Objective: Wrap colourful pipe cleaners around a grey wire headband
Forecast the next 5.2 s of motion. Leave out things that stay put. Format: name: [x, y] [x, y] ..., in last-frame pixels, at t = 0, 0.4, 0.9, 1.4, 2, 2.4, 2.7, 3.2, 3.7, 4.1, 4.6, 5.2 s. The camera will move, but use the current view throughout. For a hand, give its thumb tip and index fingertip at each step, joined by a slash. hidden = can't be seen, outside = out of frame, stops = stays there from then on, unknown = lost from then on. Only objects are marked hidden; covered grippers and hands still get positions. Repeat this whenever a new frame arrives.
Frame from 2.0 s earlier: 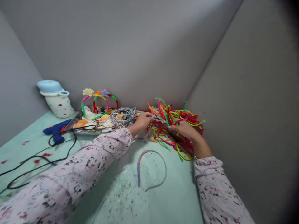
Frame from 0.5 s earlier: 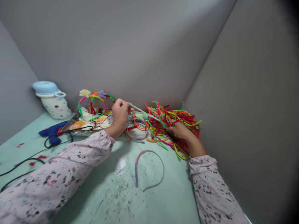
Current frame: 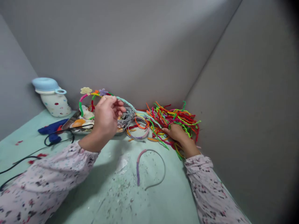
pale mint pipe cleaner: [143, 113] [158, 141] [165, 157] [167, 146] [168, 146] [169, 146] [169, 146] [176, 148] [171, 144] [170, 144] [168, 144] [167, 139]
left hand: [117, 99]/[115, 100] [136, 126]/[137, 130] [143, 141]/[141, 145] [149, 149]/[144, 154] [144, 143]/[143, 150] [147, 146]/[144, 152] [148, 150]/[144, 157] [144, 145]/[144, 152] [145, 144]/[145, 153] [147, 149]/[145, 154] [145, 149]/[143, 155] [148, 148]/[146, 151]
right hand: [163, 129]/[169, 130] [165, 135]/[160, 131] [139, 156]/[136, 155] [151, 142]/[146, 141] [151, 140]/[148, 141] [154, 138]/[150, 141] [154, 139]/[149, 143] [149, 142]/[149, 149] [150, 142]/[150, 147] [151, 142]/[150, 146] [150, 141]/[151, 148] [153, 140]/[152, 146]

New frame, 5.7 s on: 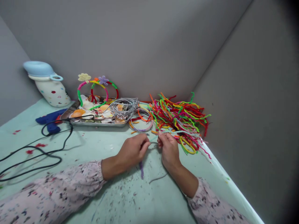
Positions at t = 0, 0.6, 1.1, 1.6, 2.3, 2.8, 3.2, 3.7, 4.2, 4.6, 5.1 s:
pale mint pipe cleaner: [173, 133] [173, 134] [171, 133] [171, 133] [166, 133] [159, 136] [161, 137] [159, 142] [155, 144] [156, 147] [157, 153]
left hand: [150, 144]/[147, 147] [149, 139]/[145, 148] [151, 149]/[146, 154] [149, 137]/[146, 151] [154, 160]/[146, 163] [156, 147]/[149, 151] [155, 146]/[154, 153] [155, 156]/[151, 161] [159, 149]/[156, 155] [156, 148]/[151, 162] [158, 154]/[158, 168]
right hand: [160, 131]/[161, 141] [159, 133]/[155, 137] [161, 131]/[159, 138] [166, 129]/[164, 138] [163, 131]/[160, 137] [155, 137]/[152, 141] [165, 130]/[161, 138] [162, 132]/[159, 139] [156, 136]/[154, 141] [174, 125]/[170, 129] [180, 121]/[174, 125]

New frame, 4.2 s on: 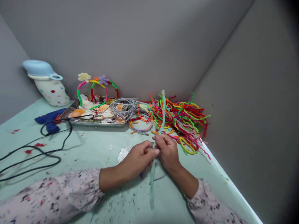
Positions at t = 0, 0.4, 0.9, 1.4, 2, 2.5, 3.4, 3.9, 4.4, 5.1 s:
pale mint pipe cleaner: [155, 144] [156, 148] [157, 154] [160, 157] [161, 162] [160, 162] [155, 153] [158, 148] [157, 147] [162, 147]
left hand: [159, 150]/[156, 156] [156, 149]/[150, 163] [158, 155]/[157, 169] [161, 158]/[159, 173] [163, 165]/[160, 180] [161, 164]/[160, 179] [157, 155]/[157, 170] [158, 151]/[157, 164] [154, 147]/[155, 161] [159, 149]/[161, 162]
right hand: [156, 136]/[154, 142] [173, 125]/[170, 130] [179, 121]/[174, 126] [193, 118]/[191, 121] [195, 120]/[197, 126] [193, 121]/[195, 125] [197, 115]/[186, 115] [172, 107]/[171, 108] [185, 102]/[180, 103] [193, 102]/[187, 104]

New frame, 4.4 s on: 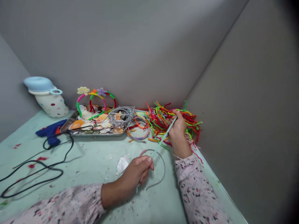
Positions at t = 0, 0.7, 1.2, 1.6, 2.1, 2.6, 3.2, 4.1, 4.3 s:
pale mint pipe cleaner: [154, 155] [158, 155] [159, 156] [160, 153] [162, 151] [167, 153] [170, 151] [158, 132] [157, 133]
left hand: [151, 157]/[152, 169] [155, 159]/[157, 171] [156, 161]/[157, 174] [154, 158]/[158, 170] [153, 156]/[158, 166] [156, 162]/[161, 173] [155, 164]/[164, 176] [150, 152]/[154, 158] [150, 152]/[153, 156]
right hand: [178, 111]/[175, 112] [186, 111]/[181, 113] [187, 111]/[182, 114] [190, 112]/[185, 114] [194, 112]/[189, 115] unknown

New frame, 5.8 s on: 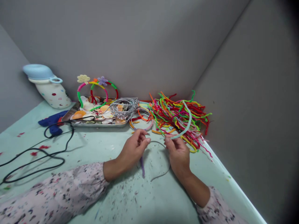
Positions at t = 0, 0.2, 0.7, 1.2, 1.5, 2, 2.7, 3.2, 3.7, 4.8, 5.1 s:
pale mint pipe cleaner: [187, 128] [187, 126] [187, 127] [177, 126] [177, 126] [177, 125] [176, 126] [175, 127] stops
grey wire headband partly wrapped in purple and pink: [155, 141] [155, 141] [157, 145] [160, 147] [160, 149] [161, 149] [160, 150] [160, 151] [159, 150] [161, 153] [161, 152]
left hand: [150, 140]/[150, 139] [148, 144]/[148, 141] [149, 142]/[151, 141] [155, 144]/[155, 146] [155, 146]/[156, 148] [155, 146]/[156, 151] [155, 147]/[154, 151] [154, 148]/[153, 152] [154, 150]/[155, 152] [156, 153]/[157, 152] [155, 152]/[155, 154]
right hand: [166, 138]/[164, 139] [166, 135]/[165, 140] [167, 134]/[164, 139] [161, 139]/[160, 144] [160, 140]/[161, 147] [158, 141]/[159, 147] [157, 144]/[155, 142] [156, 146]/[154, 144] [159, 142]/[158, 144] stops

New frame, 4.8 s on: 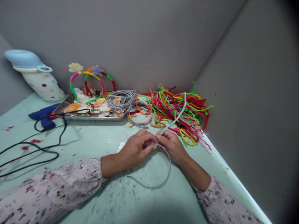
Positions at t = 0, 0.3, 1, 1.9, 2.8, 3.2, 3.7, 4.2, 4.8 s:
pale mint pipe cleaner: [176, 121] [176, 121] [177, 123] [178, 124] [179, 128] [178, 125] [179, 126] stops
right hand: [157, 135]/[156, 138] [158, 136]/[157, 138] [155, 141]/[155, 139] [156, 143]/[156, 139] stops

